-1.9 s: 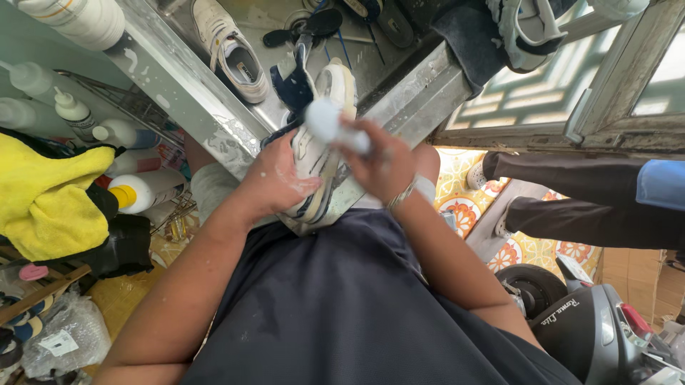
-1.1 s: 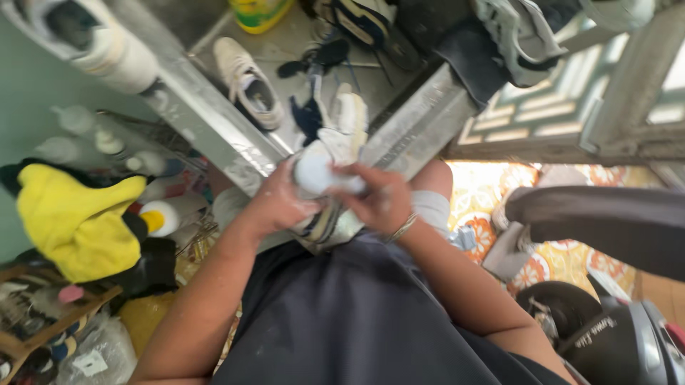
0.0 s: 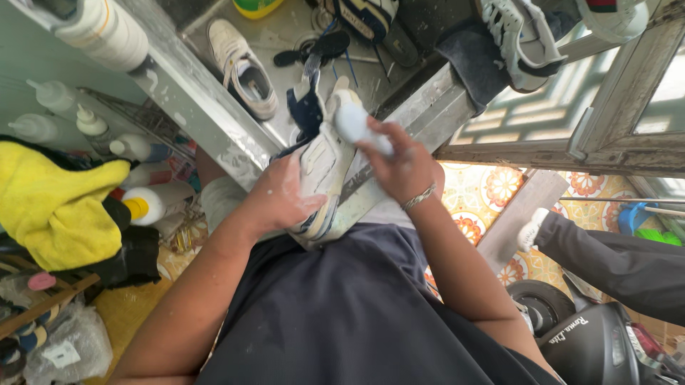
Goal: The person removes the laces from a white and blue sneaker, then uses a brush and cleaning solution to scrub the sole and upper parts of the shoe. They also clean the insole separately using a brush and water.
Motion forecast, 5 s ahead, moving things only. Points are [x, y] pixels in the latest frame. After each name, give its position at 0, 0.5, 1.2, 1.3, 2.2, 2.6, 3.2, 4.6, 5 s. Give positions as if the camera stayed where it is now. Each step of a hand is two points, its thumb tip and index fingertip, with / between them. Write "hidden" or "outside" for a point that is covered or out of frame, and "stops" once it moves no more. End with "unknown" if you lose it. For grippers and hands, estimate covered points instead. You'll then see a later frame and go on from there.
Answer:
white and navy sneaker: [324, 158] [324, 154] [316, 144] [318, 141] [309, 139] [305, 133] [296, 131] [314, 140] [316, 142]
round-headed white scrub brush: [359, 128] [319, 171] [312, 196] [341, 157] [354, 174] [360, 168] [355, 174] [364, 161] [361, 157]
left hand: [326, 196]/[314, 162] [320, 201]/[305, 150] [319, 208]/[307, 146] [327, 208]/[312, 152] [330, 196]/[321, 151] [342, 195]/[336, 160] [331, 196]/[324, 151] [309, 153]/[319, 139] [304, 158]/[315, 145]
right hand: [352, 157]/[362, 140] [328, 187]/[330, 163] [330, 194]/[335, 172] [339, 181]/[346, 162] [351, 195]/[359, 177] [363, 184]/[374, 171] [358, 191]/[368, 174] [353, 180]/[370, 162] [355, 181]/[370, 161]

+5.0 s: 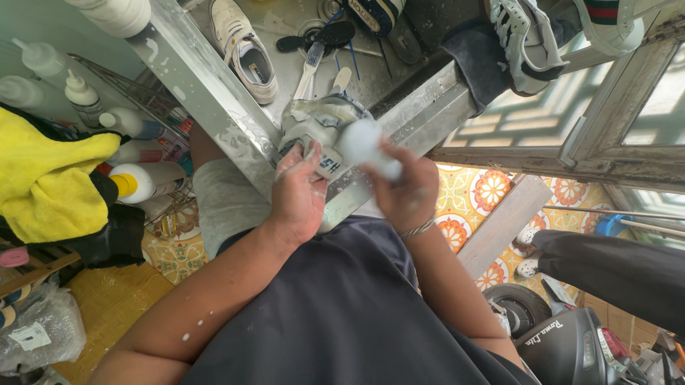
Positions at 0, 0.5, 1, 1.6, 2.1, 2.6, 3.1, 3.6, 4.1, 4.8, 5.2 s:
white and navy sneaker: [323, 130] [317, 140] [315, 129] [309, 130] [288, 135] [281, 127] [342, 166] [380, 127] [348, 142] [325, 134] [344, 101]
round-headed white scrub brush: [368, 149] [362, 148] [322, 167] [305, 178] [323, 138] [275, 160] [372, 128] [382, 140] [393, 152] [376, 129] [383, 98]
left hand: [311, 145]/[322, 134] [297, 146]/[309, 134] [273, 142]/[292, 130] [257, 149]/[278, 131] [238, 161]/[253, 141] [223, 166]/[234, 141] [333, 219]/[329, 190] [336, 202]/[344, 181] [338, 197]/[332, 150] [287, 158]/[290, 140] [284, 169]/[291, 158]
right hand: [360, 172]/[377, 152] [351, 175]/[362, 150] [334, 175]/[346, 153] [321, 182]/[331, 157] [308, 159]/[318, 135] [296, 166]/[304, 142] [381, 149]/[361, 144] [381, 182]/[362, 152] [350, 199]/[358, 152] [340, 172]/[351, 130] [353, 140]/[347, 111]

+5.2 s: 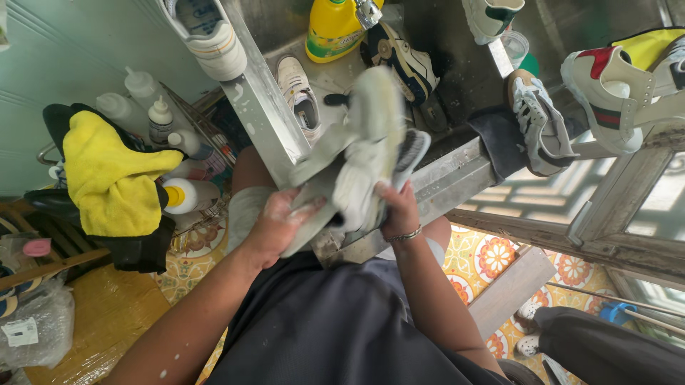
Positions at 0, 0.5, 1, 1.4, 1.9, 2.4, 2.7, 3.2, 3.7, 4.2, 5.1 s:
white and navy sneaker: [366, 152] [403, 110] [374, 119] stops
round-headed white scrub brush: [410, 156] [417, 103] [374, 136] [344, 159] [328, 152] stops
white insole: [310, 209] [295, 176] [303, 173] [272, 133] [291, 89] [286, 74] [283, 78] [284, 85] [293, 100] [396, 188] [401, 180]
narrow white cleaning brush: [339, 123] [339, 123] [339, 123] [339, 123] [338, 117] [338, 111] [338, 107] [349, 136] [362, 170] [409, 178] [441, 163]
left hand: [319, 201]/[323, 193] [292, 200]/[289, 193] [275, 197]/[276, 185] [261, 175]/[250, 153] [284, 131]/[272, 109] [272, 118]/[267, 101] [272, 119]/[270, 101] [276, 124]/[277, 103] [287, 134]/[290, 108] [371, 213]/[374, 187] [368, 210]/[383, 190]
right hand: [381, 186]/[378, 162] [397, 120]/[413, 109] [343, 173]/[342, 164] [357, 165]/[353, 162] [324, 131]/[321, 119] [331, 117]/[334, 105] [363, 127]/[350, 108] [327, 181]/[332, 181] [380, 177]/[378, 168] [430, 202]/[426, 171] [430, 195]/[428, 174]

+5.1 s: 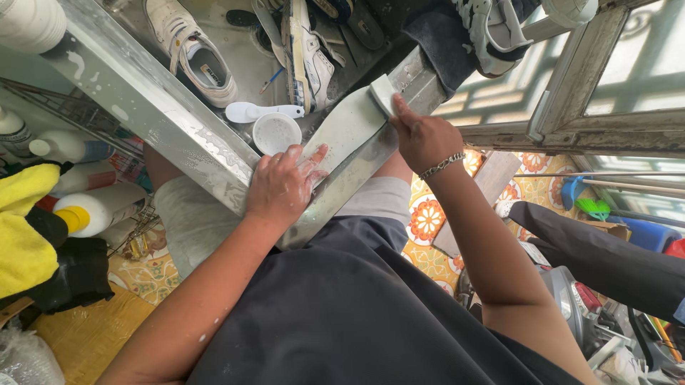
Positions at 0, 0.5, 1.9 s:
narrow white cleaning brush: [385, 98] [346, 143] [341, 124]
right hand: [384, 137]/[377, 112] [379, 157]/[364, 136] [367, 124]/[371, 131]

